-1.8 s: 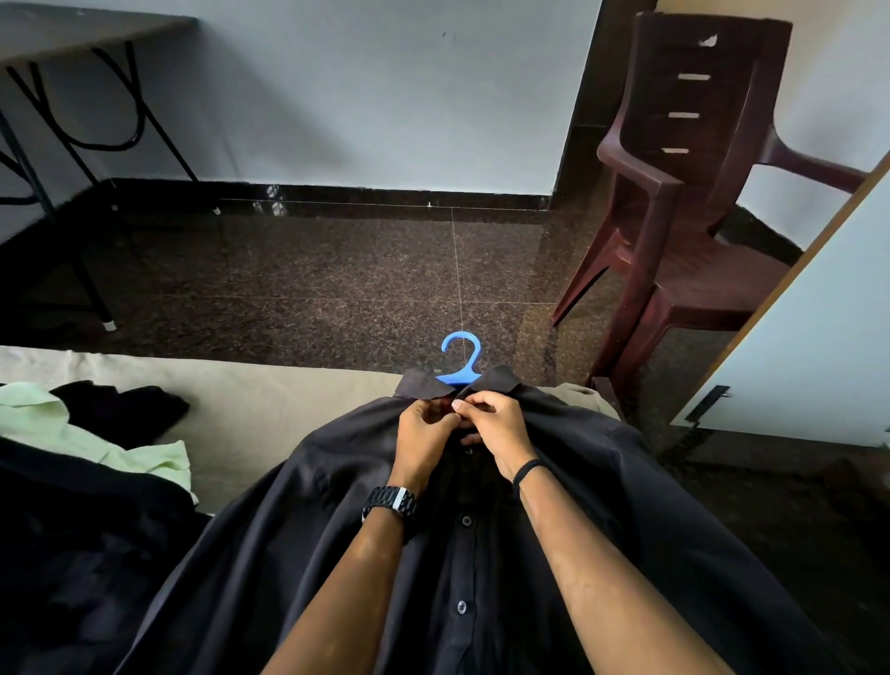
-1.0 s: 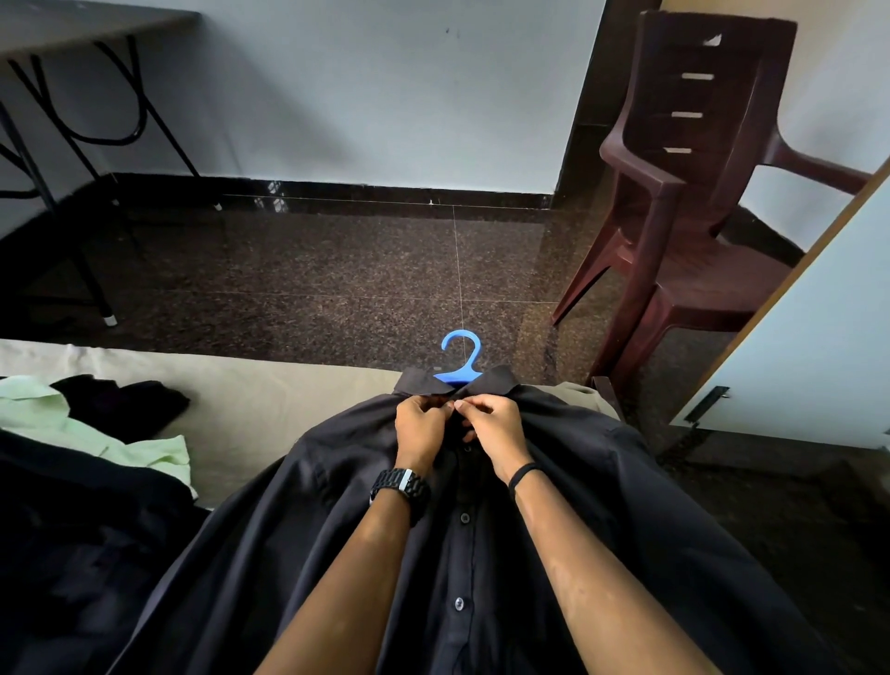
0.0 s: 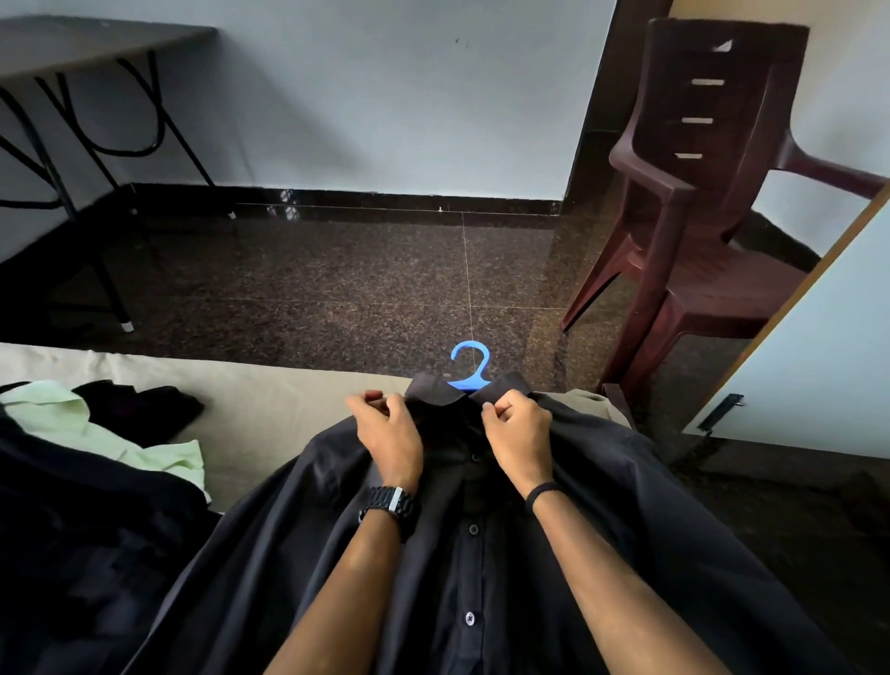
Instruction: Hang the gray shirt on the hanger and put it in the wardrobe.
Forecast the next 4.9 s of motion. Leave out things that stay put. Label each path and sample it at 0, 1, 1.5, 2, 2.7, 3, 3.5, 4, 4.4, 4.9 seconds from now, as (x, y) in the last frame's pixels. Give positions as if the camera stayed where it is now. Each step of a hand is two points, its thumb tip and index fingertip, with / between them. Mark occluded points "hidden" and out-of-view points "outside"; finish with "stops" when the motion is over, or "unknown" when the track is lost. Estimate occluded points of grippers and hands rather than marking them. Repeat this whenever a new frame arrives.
dark gray button-up shirt: (473, 546) (491, 501) (697, 249) hidden hidden hidden hidden hidden hidden hidden
blue plastic hanger: (473, 379) (493, 335) outside hidden hidden hidden hidden hidden hidden hidden
left hand: (389, 398)/(384, 398) (463, 345)/(456, 335) outside unknown
right hand: (489, 403)/(494, 419) (505, 355)/(520, 347) outside unknown

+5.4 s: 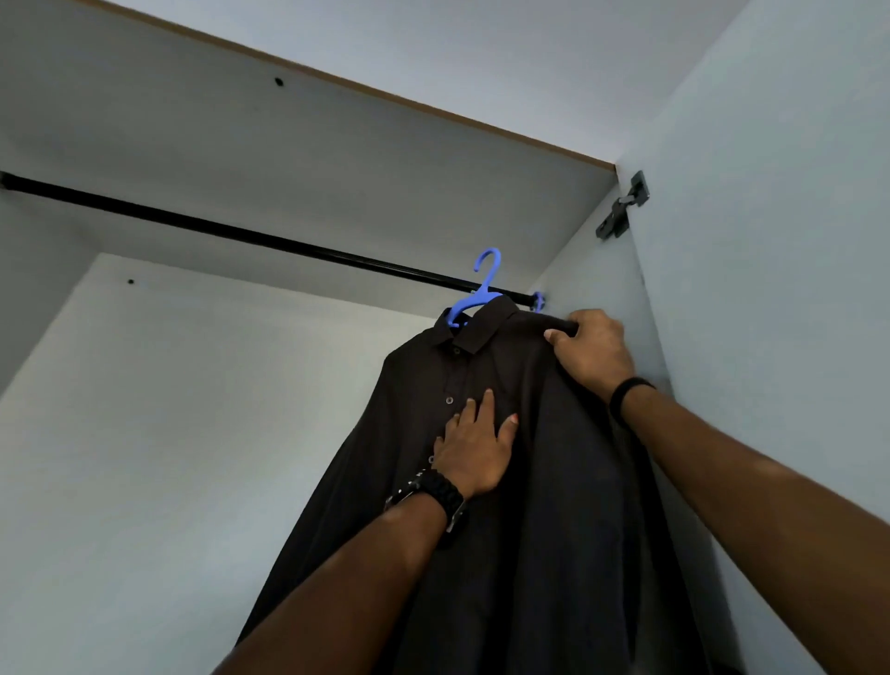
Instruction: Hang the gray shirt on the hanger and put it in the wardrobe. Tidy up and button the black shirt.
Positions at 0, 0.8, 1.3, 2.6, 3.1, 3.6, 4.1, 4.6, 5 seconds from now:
dark gray button-up shirt: (494, 501) (511, 466) (522, 479) (559, 595) outside hidden hidden hidden hidden
blue plastic hanger: (481, 294) (505, 331) (514, 339) (528, 339) hidden hidden hidden hidden hidden
left hand: (513, 415)/(488, 387) (523, 425)/(507, 404) (541, 416)/(523, 398) (575, 605)/(575, 564) outside unknown
right hand: (552, 328)/(561, 342) (547, 337)/(552, 333) (553, 349)/(560, 333) (620, 576)/(633, 554) outside unknown

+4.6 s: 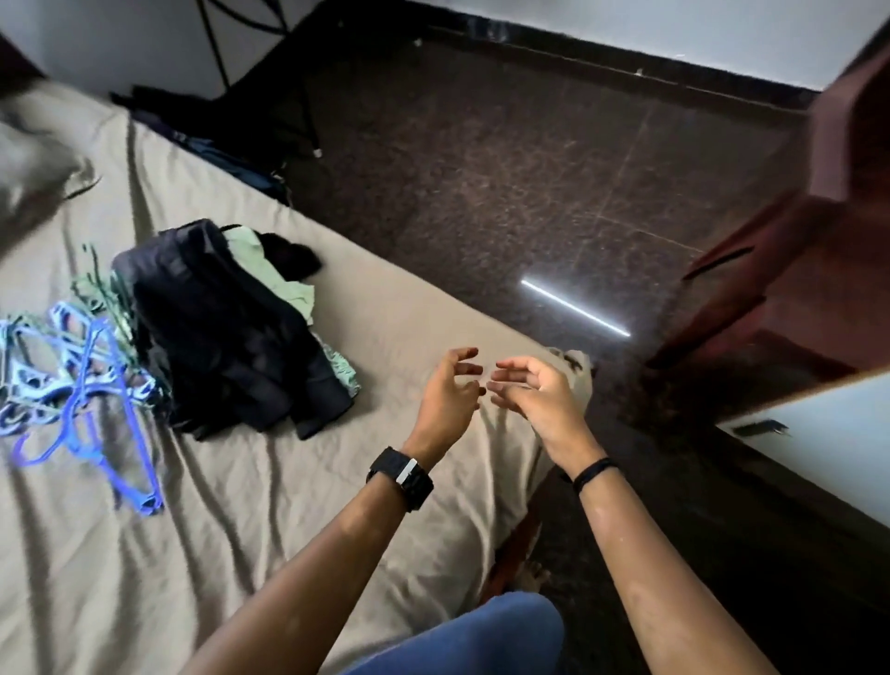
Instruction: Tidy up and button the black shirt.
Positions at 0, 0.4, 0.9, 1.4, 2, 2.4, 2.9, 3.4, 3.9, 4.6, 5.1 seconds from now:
black button-up shirt: (222, 334) (222, 334) (222, 334) (222, 334) (222, 334) (228, 357) (227, 375) (229, 375) (218, 400) (261, 439) (302, 478)
left hand: (469, 387)/(476, 354) (392, 394)/(385, 367) (318, 371)/(309, 340) (225, 336)/(195, 306) (229, 314)/(211, 297) (194, 304)/(183, 303) (200, 326)/(185, 311) (243, 363)/(234, 344) (270, 389)/(270, 384) (309, 375)/(316, 380) (365, 396)/(370, 413)
right hand: (497, 390)/(494, 369) (411, 388)/(405, 373) (336, 376)/(329, 361) (245, 343)/(241, 325) (249, 324)/(252, 304) (247, 332)/(250, 334) (260, 363)/(265, 364) (280, 365)/(277, 331) (293, 383)/(285, 387) (364, 419)/(340, 415) (397, 434)/(406, 407)

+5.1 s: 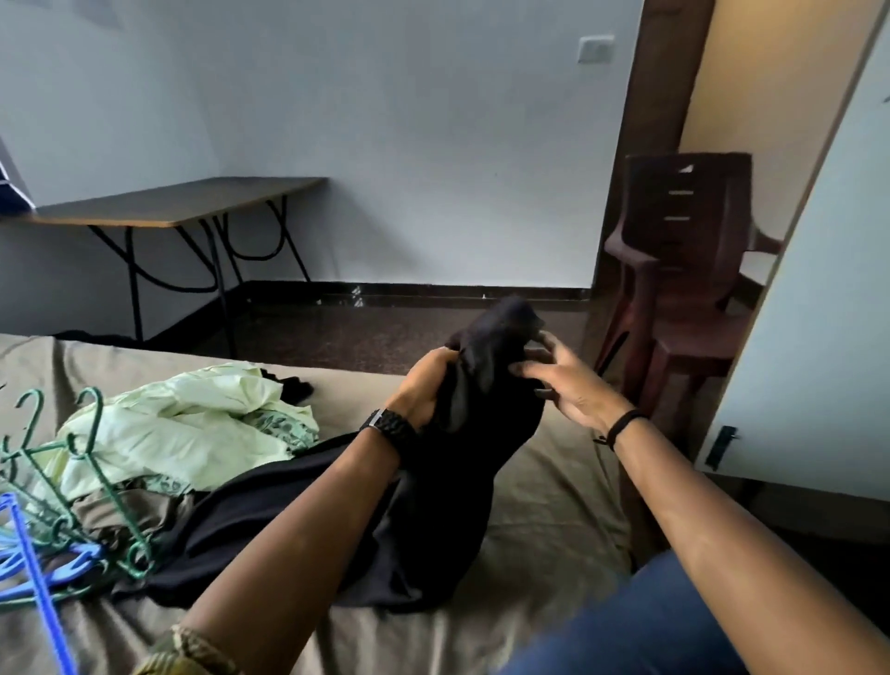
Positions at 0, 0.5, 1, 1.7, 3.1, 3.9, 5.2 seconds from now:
black button-up shirt: (410, 487) (483, 398) (524, 307) (510, 270) (551, 195) (495, 169) (532, 126)
left hand: (458, 367)/(475, 365) (498, 279)/(507, 294) (522, 146)/(538, 148) (531, 62)/(534, 79) outside outside outside
right hand: (507, 375)/(509, 342) (553, 263)/(550, 250) (571, 169)/(554, 136) (623, 148)/(616, 153) (736, 12)/(717, 15) (574, 84)/(571, 68) outside

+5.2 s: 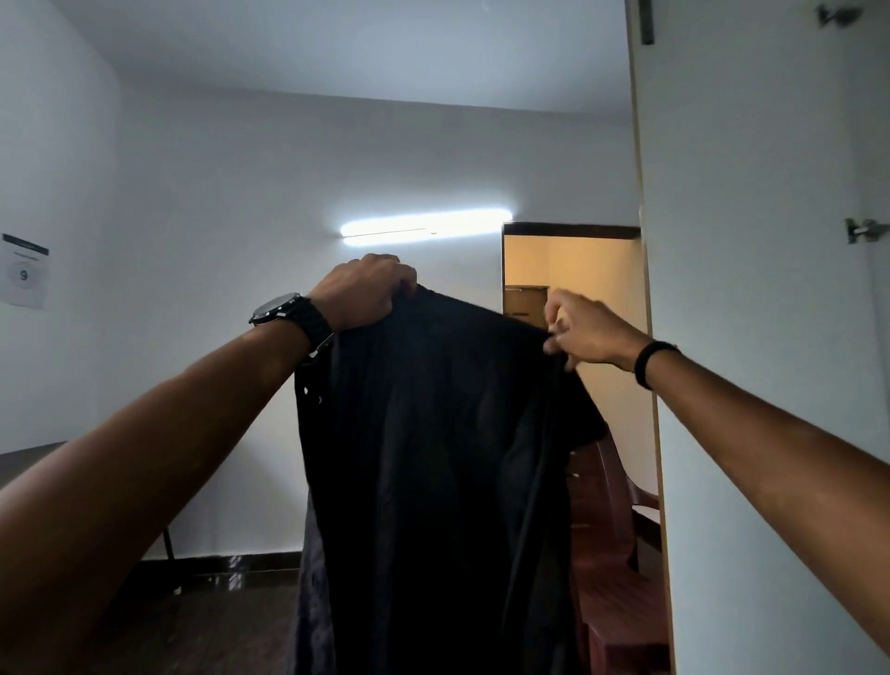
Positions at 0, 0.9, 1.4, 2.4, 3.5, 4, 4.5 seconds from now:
black button-up shirt: (438, 487) (427, 438) (443, 440) (453, 442) (525, 477) (493, 460) (496, 456)
left hand: (380, 286)/(410, 295) (362, 247)/(394, 233) (372, 260)/(424, 249) (369, 249)/(397, 236) (509, 300)/(510, 288) (446, 292)/(428, 291) (427, 299)/(430, 295)
right hand: (548, 344)/(543, 327) (517, 301)/(509, 311) (539, 311)/(536, 296) (569, 290)/(536, 299) (513, 281)/(505, 281) (525, 333)/(513, 344) (542, 316)/(538, 310)

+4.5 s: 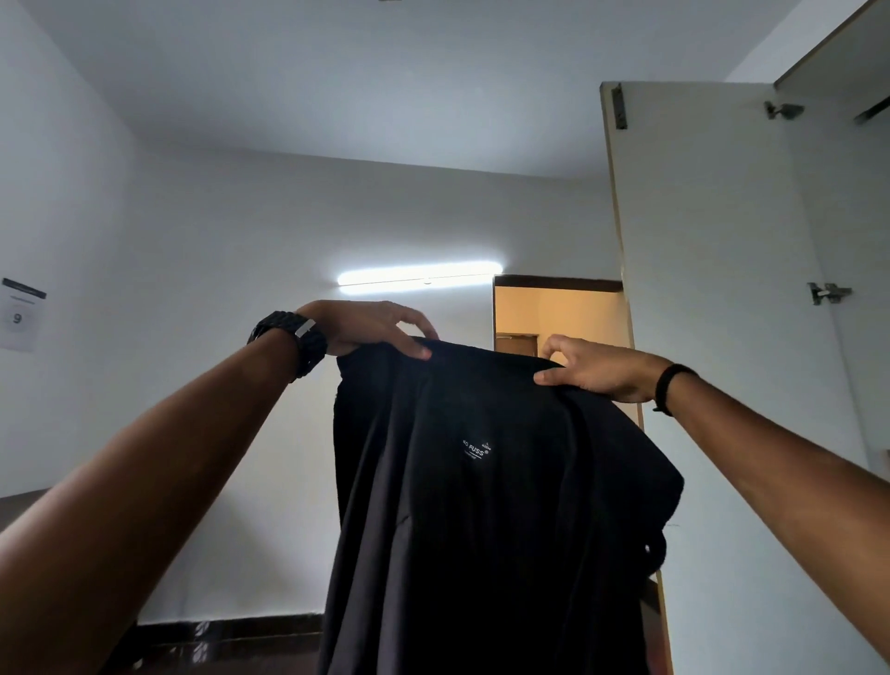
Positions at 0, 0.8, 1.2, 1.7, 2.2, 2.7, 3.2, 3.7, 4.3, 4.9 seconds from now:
black button-up shirt: (494, 515) (465, 499) (428, 467) (438, 461) (461, 464) (455, 464) (486, 422) (436, 511) outside outside
left hand: (429, 362)/(431, 356) (402, 298)/(379, 309) (392, 266)/(377, 267) (371, 270)/(368, 277) (362, 256)/(374, 273) (353, 237)/(365, 245) (338, 207)/(343, 194) (308, 334)/(328, 312) outside outside
right hand: (535, 378)/(531, 372) (522, 380)/(503, 393) (554, 342)/(542, 334) (567, 332)/(557, 331) (597, 329)/(568, 348) (584, 314)/(571, 317) (623, 289)/(583, 297) (543, 369)/(528, 360) outside outside

